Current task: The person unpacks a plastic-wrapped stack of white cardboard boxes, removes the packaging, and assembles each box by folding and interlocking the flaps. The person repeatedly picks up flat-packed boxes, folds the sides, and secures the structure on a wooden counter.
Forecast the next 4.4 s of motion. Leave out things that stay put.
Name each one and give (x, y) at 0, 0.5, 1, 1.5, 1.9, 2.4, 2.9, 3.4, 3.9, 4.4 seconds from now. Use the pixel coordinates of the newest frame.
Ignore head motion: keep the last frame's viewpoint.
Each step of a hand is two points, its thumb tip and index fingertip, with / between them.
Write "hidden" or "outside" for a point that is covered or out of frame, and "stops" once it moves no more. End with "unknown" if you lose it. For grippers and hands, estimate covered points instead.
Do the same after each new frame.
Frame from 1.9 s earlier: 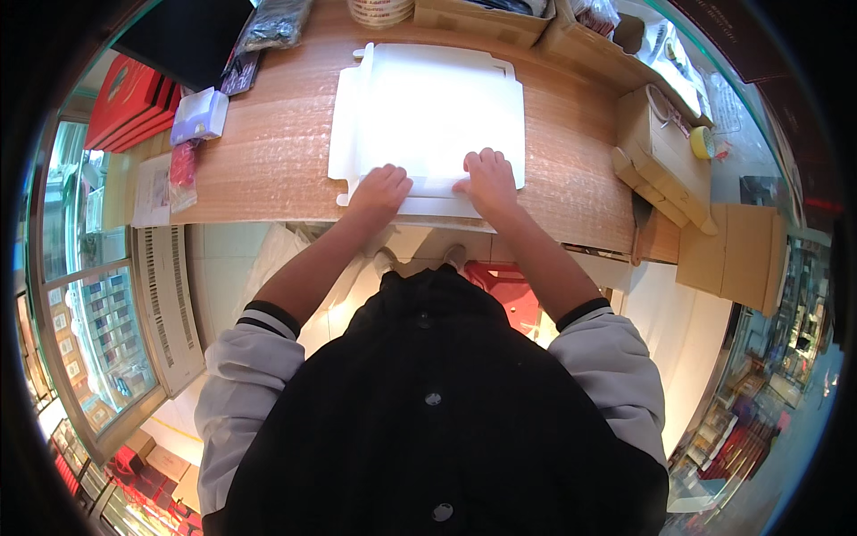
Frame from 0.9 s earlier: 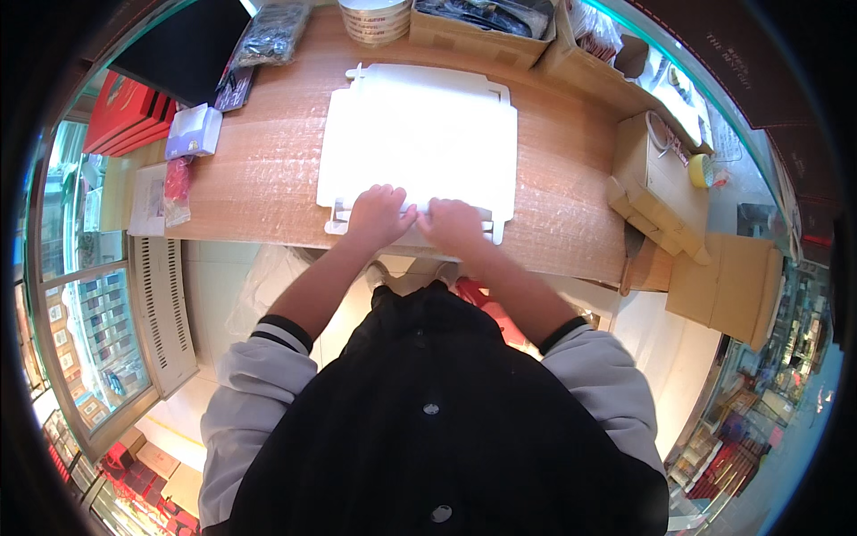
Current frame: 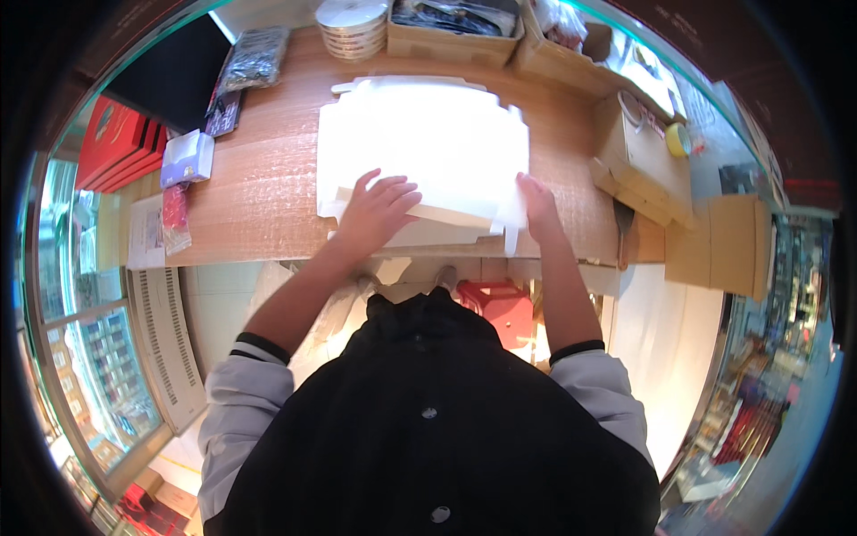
white cardboard box with blue label: (426, 150) (418, 166) (410, 158) (411, 159) (410, 153) (411, 156) (413, 152) (428, 141) (377, 156) (407, 159)
left hand: (410, 218)/(416, 197) (396, 247)/(402, 232) (386, 217)/(379, 214) (383, 233)/(382, 229) (387, 218)/(373, 208) (398, 213)/(385, 219) (397, 207)/(389, 202) (355, 191)/(376, 170) (376, 257)/(368, 216) (380, 248)/(389, 232)
right hand: (519, 179)/(509, 179) (428, 253)/(419, 263) (446, 220)/(447, 214) (417, 233)/(422, 226) (436, 218)/(446, 215) (411, 209)/(423, 216) (460, 198)/(465, 208) (532, 203)/(517, 200) (446, 244)/(446, 225) (445, 248)/(442, 237)

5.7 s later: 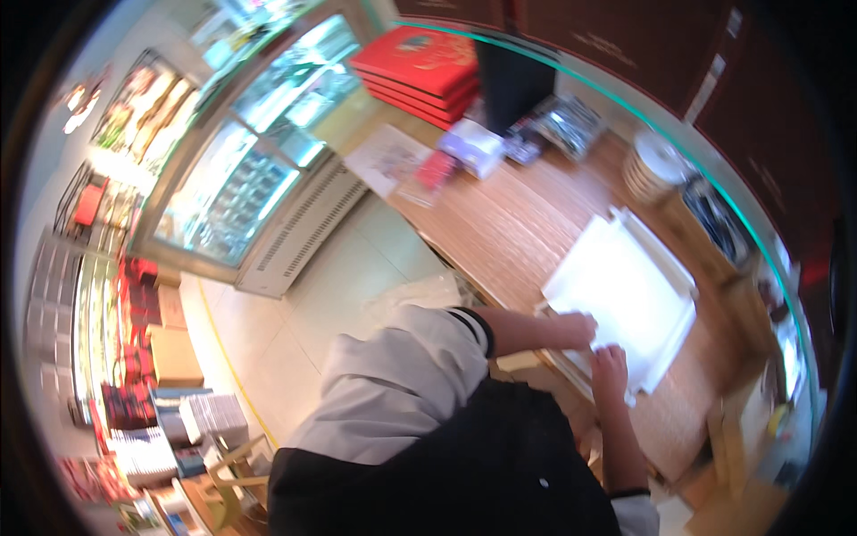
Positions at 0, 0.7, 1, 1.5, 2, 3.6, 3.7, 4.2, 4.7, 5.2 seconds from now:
white cardboard box with blue label: (624, 297) (628, 299) (626, 293) (626, 292) (634, 305) (623, 319) (630, 326) (627, 332) (622, 327) (628, 317)
left hand: (579, 342)/(580, 339) (586, 330)/(588, 316) (590, 338)/(583, 330) (582, 326)/(571, 324) (593, 353)/(604, 347) (555, 351)/(561, 337) (556, 325)/(567, 311) (558, 328)/(560, 328) (535, 333)/(541, 332) (560, 327)/(563, 325)
right hand: (596, 357)/(597, 356) (622, 359)/(626, 356) (596, 346)/(601, 352) (616, 350)/(616, 360) (635, 392)/(642, 381) (628, 407)/(632, 402) (625, 413)/(630, 409) (624, 417)/(630, 414) (616, 411)/(616, 407) (624, 389)/(620, 383)

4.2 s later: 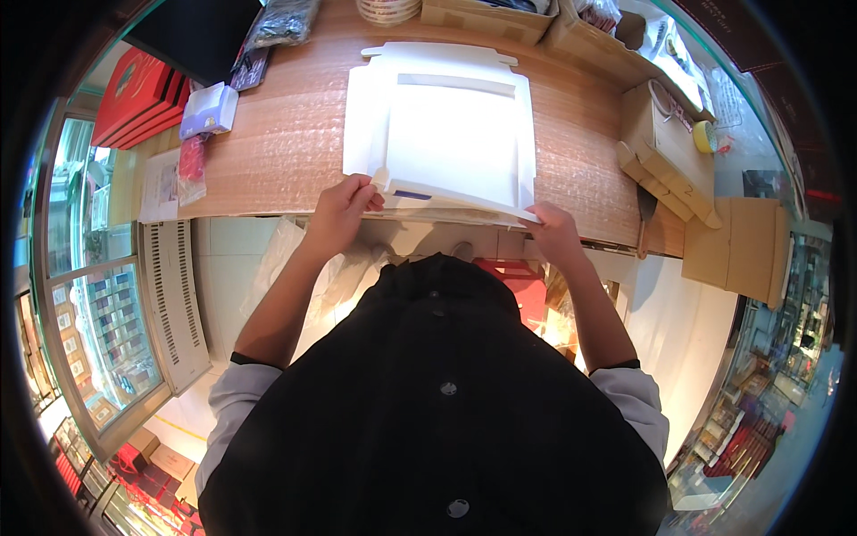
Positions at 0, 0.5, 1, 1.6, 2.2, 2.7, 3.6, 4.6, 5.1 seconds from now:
white cardboard box with blue label: (453, 142) (450, 142) (451, 129) (444, 127) (469, 142) (450, 121) (465, 150) (436, 155) (436, 156)
left hand: (372, 192)/(377, 189) (370, 212)/(375, 206) (388, 188)/(390, 183) (404, 205)/(393, 204) (429, 222)/(429, 218) (405, 195)/(407, 194) (349, 159)/(346, 145) (369, 189)/(353, 182) (367, 201)/(363, 188)
right hand: (524, 221)/(527, 214) (512, 221)/(509, 217) (505, 195)/(496, 193) (495, 203)/(498, 198) (478, 219)/(475, 220) (480, 212)/(478, 206) (542, 144)/(551, 124) (502, 196)/(512, 199) (508, 205)/(508, 199)

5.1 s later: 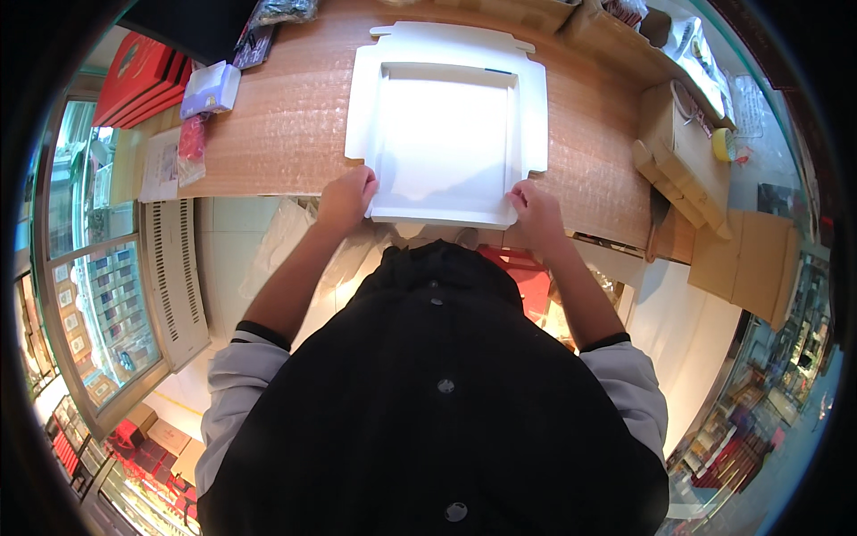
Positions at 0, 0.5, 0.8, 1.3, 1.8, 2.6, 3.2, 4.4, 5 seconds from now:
white cardboard box with blue label: (443, 142) (443, 143) (446, 127) (448, 137) (454, 132) (454, 124) (478, 139) (424, 111) (438, 107)
left hand: (369, 185)/(366, 171) (357, 204)/(366, 191) (358, 182)/(363, 181) (369, 202)/(372, 182) (382, 191)/(388, 187) (406, 197)/(394, 192) (426, 220)/(432, 213) (417, 189)/(423, 186) (426, 187)/(426, 183)
right hand: (516, 197)/(516, 191) (523, 210)/(513, 196) (524, 196)/(517, 191) (510, 213)/(507, 201) (514, 199)/(505, 191) (503, 201)/(507, 196) (491, 213)/(491, 210) (456, 200)/(453, 190) (463, 206)/(466, 195)

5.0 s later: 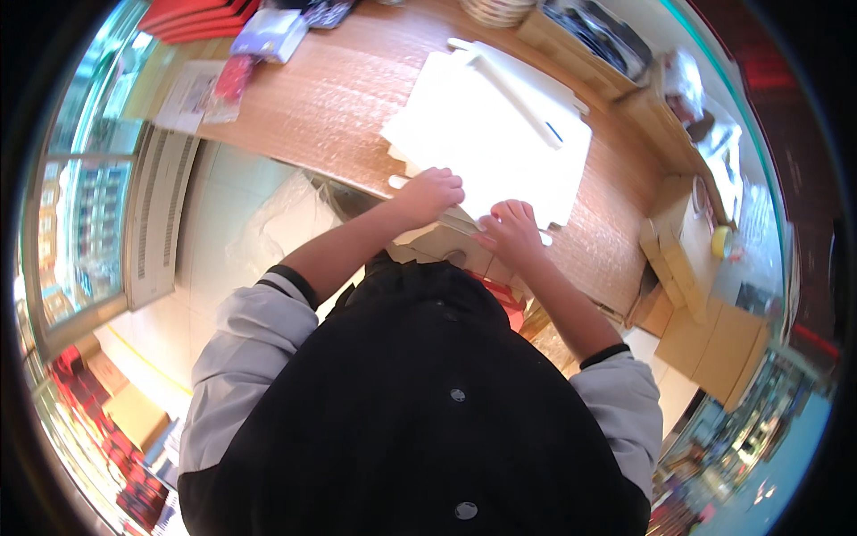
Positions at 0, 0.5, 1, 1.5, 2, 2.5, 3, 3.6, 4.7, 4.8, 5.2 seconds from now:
white cardboard box with blue label: (490, 137) (488, 137) (519, 142) (482, 140) (512, 149) (543, 160) (583, 270) (604, 383) (631, 411) stops
plain white cardboard sheet: hidden (305, 226) (311, 229) (219, 271) (453, 136) (466, 132) (557, 175) (625, 337) hidden hidden hidden
flat white box blank: hidden hidden hidden hidden hidden hidden (534, 277) (534, 277) (504, 147) (504, 145) (494, 140)
left hand: (453, 207)/(455, 203) (294, 255)/(293, 250) (301, 267)/(296, 278) (173, 283)/(173, 273) (350, 128)/(349, 129) (399, 125)/(383, 124) (444, 192)/(455, 152) (579, 307)/(615, 294) (450, 214)/(463, 196) (451, 216)/(461, 200) (434, 205)/(448, 193)
right hand: (483, 235)/(489, 227) (497, 225)/(490, 208) (508, 230)/(503, 216) (506, 234)/(501, 221) (517, 214)/(507, 195) (507, 189)/(510, 201) (584, 299)/(567, 263) (577, 415)/(580, 397) (498, 233)/(508, 215) (503, 235)/(511, 222) (592, 334)/(592, 334)

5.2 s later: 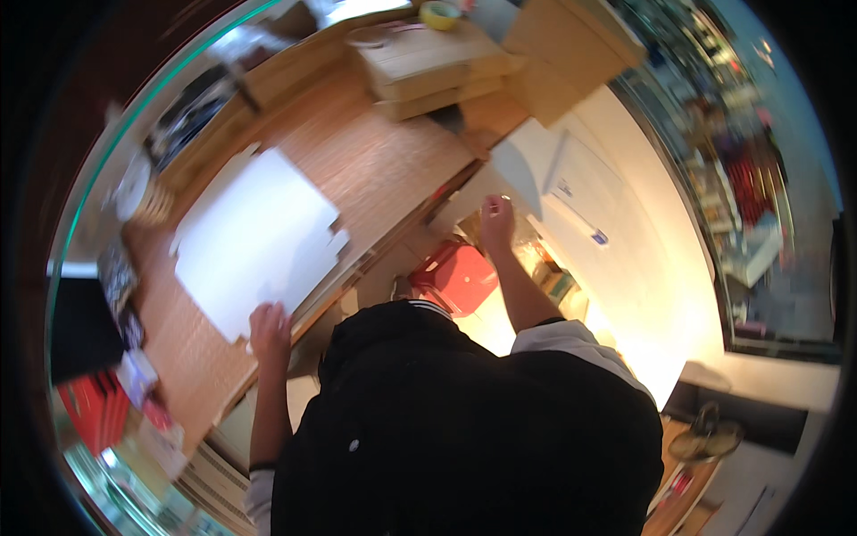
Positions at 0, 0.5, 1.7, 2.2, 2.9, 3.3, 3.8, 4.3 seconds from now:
white cardboard box with blue label: (589, 190) (609, 187) (570, 194) stops
flat white box blank: (257, 244) (257, 244) (255, 241) (253, 236) (256, 234) (255, 235) (272, 222) (259, 241)
left hand: (287, 319)/(279, 306) (278, 322)/(271, 307) (284, 311)/(281, 306) (273, 302)/(266, 306) (265, 296)/(265, 305) (276, 294)/(265, 288) (221, 315)/(207, 293) (294, 323)/(289, 319)
right hand: (484, 203)/(486, 200) (550, 176)/(567, 163) (308, 282)/(307, 278) (309, 271)/(310, 267) (305, 249)/(316, 248) (316, 233)/(327, 233) (341, 174)/(332, 182) (330, 276)/(324, 264)

